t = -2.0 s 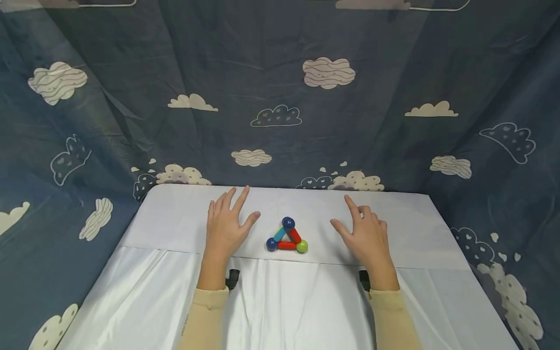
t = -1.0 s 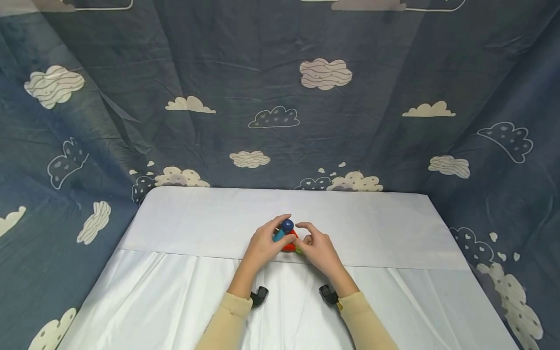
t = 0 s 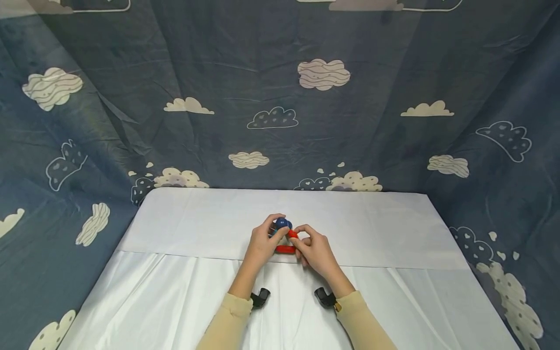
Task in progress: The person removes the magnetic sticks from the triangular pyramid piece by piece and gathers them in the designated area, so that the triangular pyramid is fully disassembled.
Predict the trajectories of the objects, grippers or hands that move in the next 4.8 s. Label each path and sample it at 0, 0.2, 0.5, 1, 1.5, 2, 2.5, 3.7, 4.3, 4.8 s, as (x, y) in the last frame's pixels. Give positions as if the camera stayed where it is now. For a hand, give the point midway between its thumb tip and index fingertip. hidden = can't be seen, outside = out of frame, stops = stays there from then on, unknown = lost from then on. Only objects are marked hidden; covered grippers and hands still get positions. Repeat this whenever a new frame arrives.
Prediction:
dark blue magnetic ball: (281, 224) (275, 222) (266, 221) (260, 223) (261, 228) (262, 229) (264, 231) (274, 242) stops
dark blue magnetic ball: (288, 226) (288, 226) (285, 226) (285, 226) (289, 229) (291, 228) (291, 229) (302, 232) (302, 231) (305, 228)
dark blue magnetic ball: (270, 248) (270, 248) (273, 252) (274, 252) (276, 254) (278, 254) (279, 254) (294, 260) (296, 261) (299, 256)
light blue magnetic stick: (274, 239) (273, 240) (270, 238) (267, 238) (269, 240) (270, 241) (271, 242) (286, 249) stops
light blue magnetic stick: hidden (283, 225) (276, 224) (273, 225) (276, 229) (277, 229) (277, 230) (289, 235) (289, 236) (293, 231)
yellow-green magnetic stick: (278, 231) (278, 231) (279, 237) (280, 238) (283, 239) (285, 241) (285, 241) (299, 248) (300, 248) (302, 243)
red magnetic stick: (293, 235) (296, 236) (305, 237) (317, 247) (321, 256) (322, 257) (323, 256) (345, 261) (345, 260) (348, 257)
red magnetic stick: (285, 250) (285, 250) (289, 251) (289, 250) (292, 253) (294, 253) (295, 253) (309, 257) (310, 259) (313, 254)
left hand: (295, 221) (288, 219) (278, 218) (271, 219) (272, 223) (272, 225) (272, 226) (291, 243) stops
right hand: (299, 236) (301, 236) (310, 237) (328, 248) (334, 258) (335, 260) (335, 254) (299, 232) (299, 234) (302, 229)

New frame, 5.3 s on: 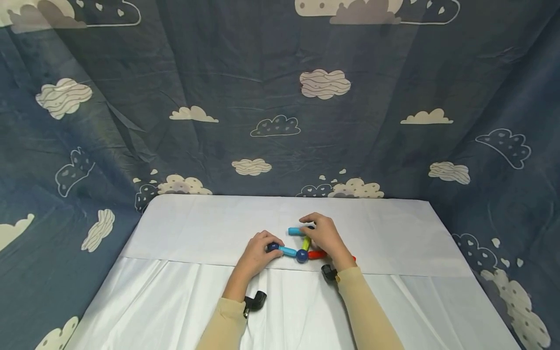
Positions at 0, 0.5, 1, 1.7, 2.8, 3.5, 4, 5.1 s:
dark blue magnetic ball: (273, 248) (274, 247) (277, 248) (276, 247) (249, 223) (216, 205) (216, 213) (222, 218)
left hand: (291, 247) (292, 246) (294, 247) (290, 246) (259, 220) (225, 204) (223, 212) (225, 210)
right hand: (307, 224) (311, 238) (304, 248) stops

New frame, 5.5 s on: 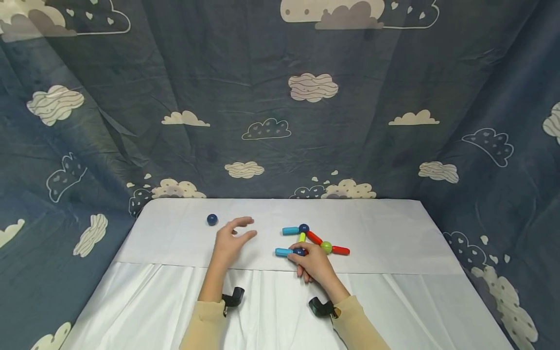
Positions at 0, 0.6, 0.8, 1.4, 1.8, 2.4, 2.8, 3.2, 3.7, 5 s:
dark blue magnetic ball: (304, 228) (304, 228) (304, 228) (304, 228) (304, 228) (304, 228) (304, 228) (304, 228) (304, 228) (294, 238)
dark blue magnetic ball: (299, 253) (299, 253) (299, 252) (298, 252) (298, 252) (298, 253) (298, 252) (297, 252) (298, 253) (293, 266)
light blue magnetic stick: (283, 252) (283, 252) (283, 252) (281, 251) (278, 239) (268, 199) (270, 205) (269, 213) stops
light blue magnetic stick: (291, 230) (291, 230) (291, 230) (291, 230) (291, 230) (291, 230) (291, 230) (291, 230) (291, 230) (282, 242)
yellow-green magnetic stick: (302, 238) (302, 238) (302, 238) (302, 238) (302, 238) (302, 238) (302, 238) (302, 238) (302, 238) (294, 250)
red magnetic stick: hidden hidden hidden (308, 250) (308, 250) (308, 250) (308, 250) (308, 250) (308, 250) (303, 261)
left hand: (262, 224) (291, 250) (291, 250) (289, 249) (284, 236) (273, 200) (273, 204) (274, 210) (273, 210) (285, 240)
right hand: (296, 252) (297, 252) (297, 250) (301, 252) (301, 251) (301, 252) (300, 252) (301, 252) (301, 252) (295, 267)

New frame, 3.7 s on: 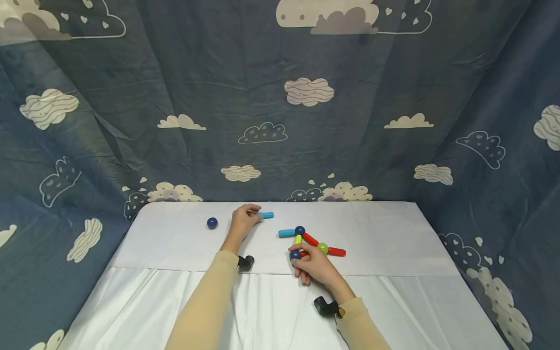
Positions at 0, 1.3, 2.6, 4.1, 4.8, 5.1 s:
dark blue magnetic ball: (299, 230) (291, 241) (290, 244) (291, 248) stops
dark blue magnetic ball: (295, 256) (290, 269) (289, 274) (289, 278) stops
light blue magnetic stick: (287, 233) (279, 245) (277, 246) (264, 205) (266, 218) (265, 217)
yellow-green magnetic stick: (298, 240) (291, 253) (291, 258) stops
red magnetic stick: (311, 239) (303, 249) hidden hidden hidden hidden
red magnetic stick: (305, 254) (300, 264) (303, 268) (304, 272) stops
left hand: (270, 212) (282, 243) (283, 244) (268, 205) (269, 217) (269, 217)
right hand: (298, 255) (292, 270) (299, 242) (300, 246) stops

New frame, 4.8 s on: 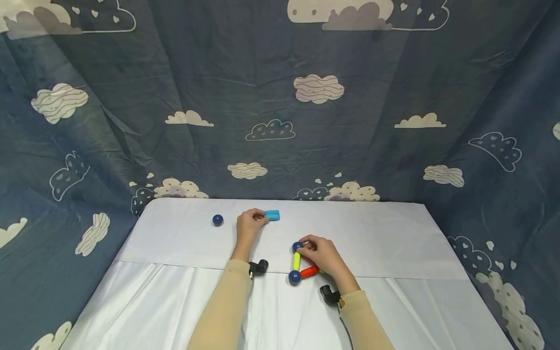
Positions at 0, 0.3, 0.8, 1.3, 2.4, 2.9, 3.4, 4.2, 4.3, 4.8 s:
dark blue magnetic ball: (297, 248) (297, 248) (297, 248) (297, 248) (289, 251) (288, 251) (288, 250) (284, 249) (283, 248) (275, 241)
dark blue magnetic ball: (295, 278) (295, 278) (295, 278) (295, 278) (295, 282) (295, 282) (294, 282) (302, 275) (302, 273) (299, 260)
yellow-green magnetic stick: (297, 262) (296, 262) (297, 261) (297, 261) (292, 266) (292, 266) (291, 265) (293, 261) (293, 260) (287, 251)
red magnetic stick: hidden hidden hidden hidden (298, 254) (298, 253) (298, 253) (305, 248) (304, 247) (295, 236)
red magnetic stick: (309, 272) (309, 272) (309, 272) (309, 272) (307, 273) (306, 273) (306, 272) (312, 262) (311, 261) (304, 248)
left hand: (275, 215) (275, 215) (273, 214) (290, 231) (298, 249) (298, 249) (297, 249) (294, 247) (294, 246) (286, 240)
right hand: (306, 246) (306, 246) (306, 246) (306, 246) (303, 253) (303, 253) (303, 253) (313, 236) (316, 233) (308, 240)

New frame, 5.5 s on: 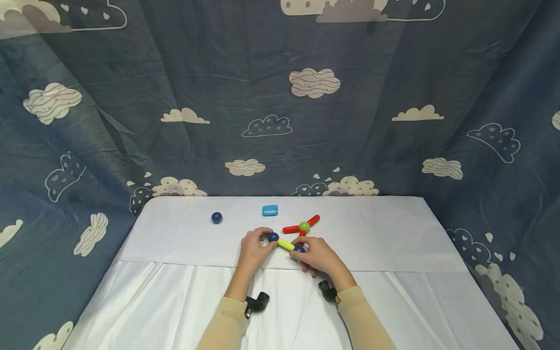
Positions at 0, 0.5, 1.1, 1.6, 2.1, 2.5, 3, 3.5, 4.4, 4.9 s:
dark blue magnetic ball: (273, 237) (274, 239) (274, 241) (274, 240) (271, 239) (269, 236) (245, 223) (212, 209) (201, 214) (203, 216)
left hand: (284, 235) (286, 237) (285, 239) (285, 239) (282, 237) (280, 234) (255, 222) (221, 207) (208, 213) (210, 216)

